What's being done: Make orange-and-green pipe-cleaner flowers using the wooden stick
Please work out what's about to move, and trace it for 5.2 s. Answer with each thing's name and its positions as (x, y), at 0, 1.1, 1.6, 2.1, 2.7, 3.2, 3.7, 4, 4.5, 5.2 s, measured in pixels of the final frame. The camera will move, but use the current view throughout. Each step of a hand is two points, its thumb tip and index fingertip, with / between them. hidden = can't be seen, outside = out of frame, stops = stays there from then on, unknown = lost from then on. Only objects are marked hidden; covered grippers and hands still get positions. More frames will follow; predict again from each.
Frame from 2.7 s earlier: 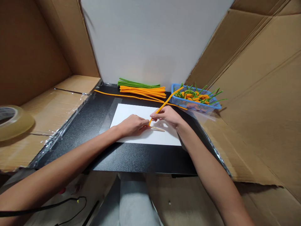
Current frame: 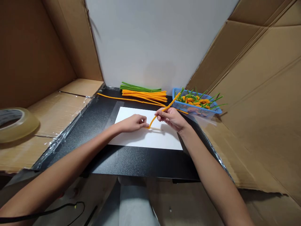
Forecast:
thin wooden stick: (151, 128) (155, 129) (145, 111) (150, 112) (150, 127) (147, 123) (145, 113) (142, 104) (151, 117) (148, 113)
orange pipe cleaner: (161, 112) (159, 120) (153, 112) (152, 116) (151, 121) (150, 119) (149, 112) (144, 109) (151, 117) (150, 116)
left hand: (150, 126)/(143, 127) (149, 125)/(139, 125) (141, 111)/(138, 114) (145, 113)/(138, 115) (151, 129)/(137, 128) (147, 125)/(136, 126) (145, 115)/(135, 122) (141, 102)/(133, 116) (151, 112)/(136, 124) (148, 111)/(135, 122)
right hand: (157, 112)/(155, 114) (169, 101)/(171, 115) (161, 104)/(160, 116) (158, 115)/(157, 122) (158, 108)/(155, 115) (162, 102)/(152, 113) (153, 112)/(154, 109) (148, 118)/(150, 115) (155, 115)/(156, 116) (153, 118)/(155, 122)

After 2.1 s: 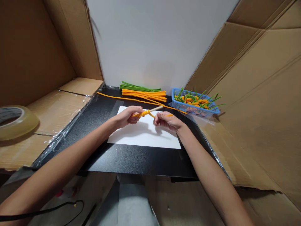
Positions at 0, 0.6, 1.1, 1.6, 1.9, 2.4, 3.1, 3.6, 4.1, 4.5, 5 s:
thin wooden stick: (150, 111) (149, 126) (147, 123) (144, 112) (142, 103) (150, 116) (147, 112) (151, 116) (153, 117) (151, 123) (145, 106)
orange pipe cleaner: (151, 115) (151, 120) (149, 118) (148, 111) (143, 108) (150, 116) (149, 115) (152, 116) (153, 118) (152, 123) (147, 106)
left hand: (144, 112)/(137, 114) (150, 128)/(137, 127) (147, 124)/(136, 125) (144, 114)/(135, 121) (140, 101)/(133, 115) (150, 112)/(136, 123) (147, 110)/(134, 121) (150, 114)/(138, 124) (150, 116)/(139, 125) (149, 121)/(141, 127) (143, 106)/(134, 117)
right hand: (157, 114)/(156, 121) (157, 107)/(154, 114) (161, 102)/(152, 113) (152, 111)/(153, 109) (147, 117)/(149, 114) (155, 114)/(156, 115) (152, 117)/(154, 121) (156, 116)/(157, 117) (157, 113)/(160, 116) (154, 115)/(156, 117) (153, 112)/(151, 114)

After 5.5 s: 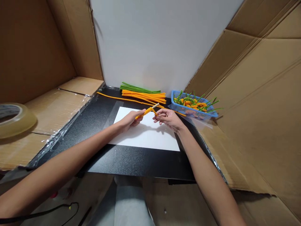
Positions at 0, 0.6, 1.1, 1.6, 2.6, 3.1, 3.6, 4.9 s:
thin wooden stick: (148, 110) (147, 126) (144, 119) (144, 112) (146, 128) (147, 112) (149, 126) (145, 113)
orange pipe cleaner: (148, 110) (148, 126) (145, 119) (145, 112) (147, 128) (147, 112) (150, 126) (144, 113)
left hand: (146, 109)/(140, 117) (146, 124)/(133, 127) (143, 119)/(135, 120) (143, 111)/(134, 119) (145, 126)/(133, 128) (145, 113)/(135, 117) (146, 124)/(133, 125) (143, 113)/(134, 117)
right hand: (155, 117)/(156, 115) (153, 125)/(154, 124) (152, 116)/(152, 119) (147, 121)/(147, 122) (151, 127)/(153, 126) (151, 118)/(151, 118) (153, 129)/(153, 129) (150, 114)/(149, 111)

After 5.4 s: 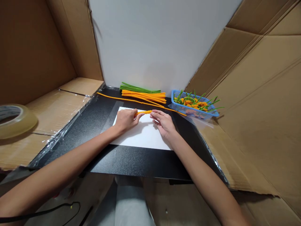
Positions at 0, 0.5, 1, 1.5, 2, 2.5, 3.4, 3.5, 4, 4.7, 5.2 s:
thin wooden stick: (145, 112) (146, 114) (146, 114) (145, 116) (145, 119) (145, 120) (145, 117) (145, 118) (145, 122) stops
orange pipe cleaner: (145, 112) (145, 114) (146, 114) (145, 116) (145, 119) (144, 120) (145, 117) (145, 118) (145, 122) stops
left hand: (143, 113)/(135, 118) (144, 113)/(135, 121) (144, 113)/(133, 120) (144, 114)/(133, 122) (143, 117)/(134, 123) (143, 119)/(134, 122) (133, 115)/(131, 117) (134, 116)/(131, 118) (138, 122)/(136, 124) (139, 124)/(137, 127) (140, 124)/(137, 128)
right hand: (151, 113)/(154, 111) (152, 115)/(157, 109) (150, 117)/(149, 112) (150, 118)/(147, 117) (150, 120)/(149, 119) (151, 123)/(150, 123) (156, 123)/(157, 122) (155, 123)/(156, 123) (149, 125)/(150, 124) (145, 127)/(147, 126) (145, 125)/(147, 125)

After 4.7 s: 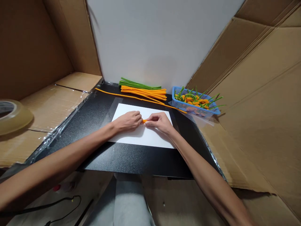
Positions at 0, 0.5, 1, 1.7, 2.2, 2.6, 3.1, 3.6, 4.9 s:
thin wooden stick: (144, 121) (143, 121) (145, 112) (143, 113) (144, 113) (145, 114) (144, 115) (146, 115) (157, 109)
orange pipe cleaner: (144, 121) (143, 121) (147, 113) (142, 113) (142, 113) (141, 114) (141, 115) (140, 115) hidden
left hand: (139, 121)/(136, 124) (139, 121)/(136, 125) (142, 119)/(147, 109) (140, 114)/(139, 112) (140, 114)/(140, 115) (137, 113)/(138, 115) (141, 117)/(141, 118) (141, 116)/(139, 116) (134, 109)/(132, 108)
right hand: (144, 124)/(146, 124) (144, 122)/(146, 123) (151, 109)/(148, 110) (148, 115)/(147, 114) (147, 115)/(146, 114) (146, 116)/(146, 115) (143, 115)/(144, 118) (145, 115)/(146, 118) (138, 86)/(138, 87)

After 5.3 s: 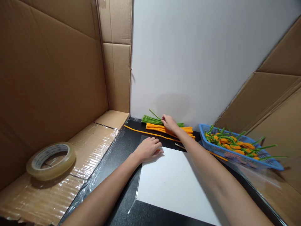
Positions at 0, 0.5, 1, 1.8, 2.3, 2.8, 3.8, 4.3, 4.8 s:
orange pipe cleaner: hidden (148, 149) (148, 149) (150, 146) (155, 147) (157, 147) (163, 151) stops
green pipe cleaner: (162, 120) (159, 120) (142, 108) (201, 154) (214, 157) (214, 159) (214, 169) (210, 164) (208, 161)
left hand: (164, 152)/(161, 150) (150, 122)/(150, 124) (126, 107)/(125, 109) (158, 152)/(157, 144) (165, 154)/(163, 150) (167, 154)/(164, 150) (170, 159)/(168, 155) (171, 160)/(169, 154) (171, 161)/(170, 156)
right hand: (162, 121)/(161, 120) (161, 121)/(160, 121) (172, 124)/(170, 125) (177, 152)/(178, 151) (179, 153)/(181, 153) (182, 154)/(183, 153) (176, 159)/(175, 155) (177, 158)/(175, 156) (178, 158)/(176, 156)

